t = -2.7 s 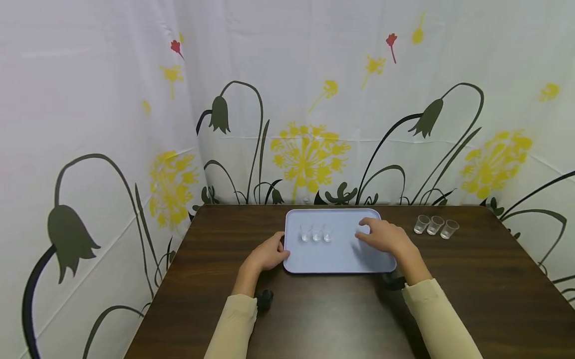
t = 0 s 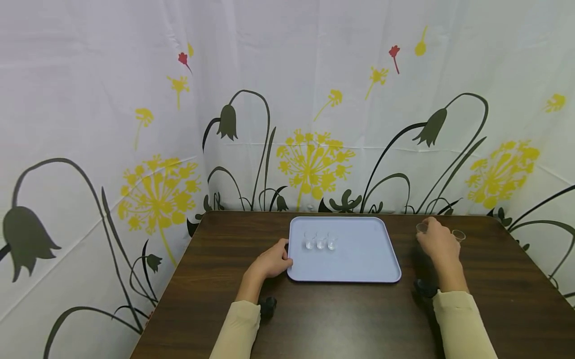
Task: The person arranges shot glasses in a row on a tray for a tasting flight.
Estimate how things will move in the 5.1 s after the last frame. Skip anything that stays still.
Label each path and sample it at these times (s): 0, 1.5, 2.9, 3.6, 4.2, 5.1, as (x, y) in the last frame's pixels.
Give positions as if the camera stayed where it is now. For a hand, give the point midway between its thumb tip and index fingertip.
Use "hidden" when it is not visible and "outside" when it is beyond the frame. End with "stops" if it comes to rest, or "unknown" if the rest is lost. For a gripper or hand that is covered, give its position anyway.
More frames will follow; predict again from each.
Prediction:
clear shot glass: (422, 231) (406, 224) (361, 235) (347, 240) stops
right hand: (410, 227) (391, 220) (348, 228) (336, 235) (333, 235) (331, 234)

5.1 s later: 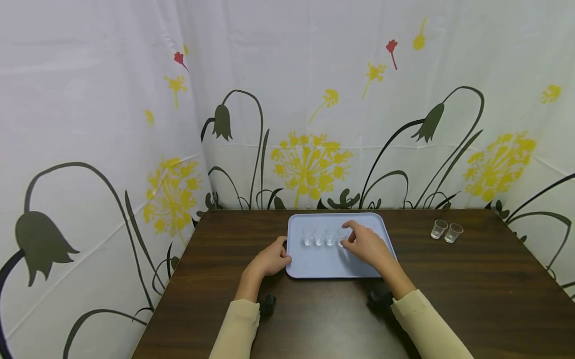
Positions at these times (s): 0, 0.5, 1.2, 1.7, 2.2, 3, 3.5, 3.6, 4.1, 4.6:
right hand: (330, 234) (334, 234) (351, 223) (372, 216) (392, 218) (420, 224) (420, 224) (421, 224) (426, 220) (426, 220)

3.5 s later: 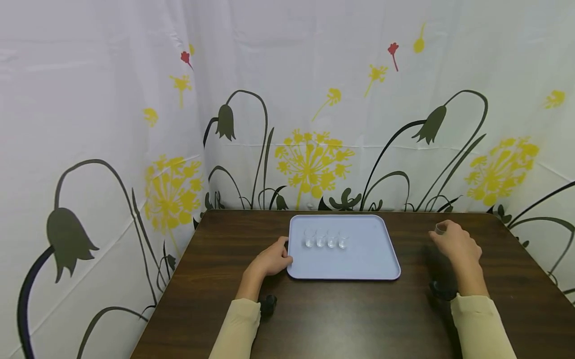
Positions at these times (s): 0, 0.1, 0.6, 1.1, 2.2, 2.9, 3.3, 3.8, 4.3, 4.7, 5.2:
clear shot glass: (440, 229) (440, 229) (438, 231) (437, 231) (427, 229) (423, 230) (416, 227) (407, 227) (396, 228) (388, 230) (379, 234)
right hand: (422, 229) (423, 228) (429, 225) (428, 225) (415, 222) (411, 223) (404, 222) (394, 221) (383, 223) (376, 225) (367, 229)

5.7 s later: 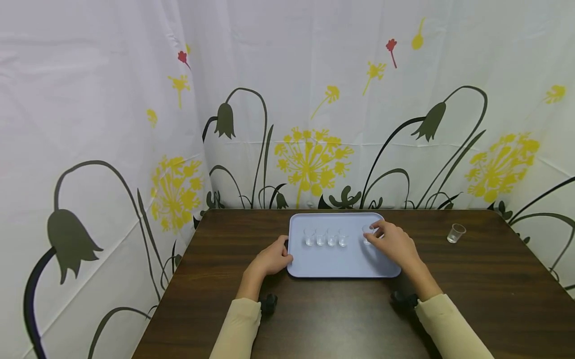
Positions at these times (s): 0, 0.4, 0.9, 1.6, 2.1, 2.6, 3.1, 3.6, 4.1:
clear shot glass: (368, 235) (361, 237) (357, 238) stops
right hand: (355, 231) (348, 233) (345, 233) (349, 231) (364, 226) (390, 215) (418, 210) (441, 216) (445, 224)

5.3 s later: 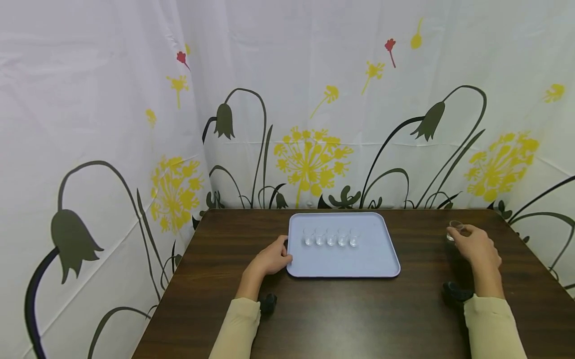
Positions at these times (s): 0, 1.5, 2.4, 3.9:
clear shot glass: (454, 230) (408, 220) (379, 226) (365, 237)
right hand: (444, 224) (393, 217) (366, 224) (354, 236)

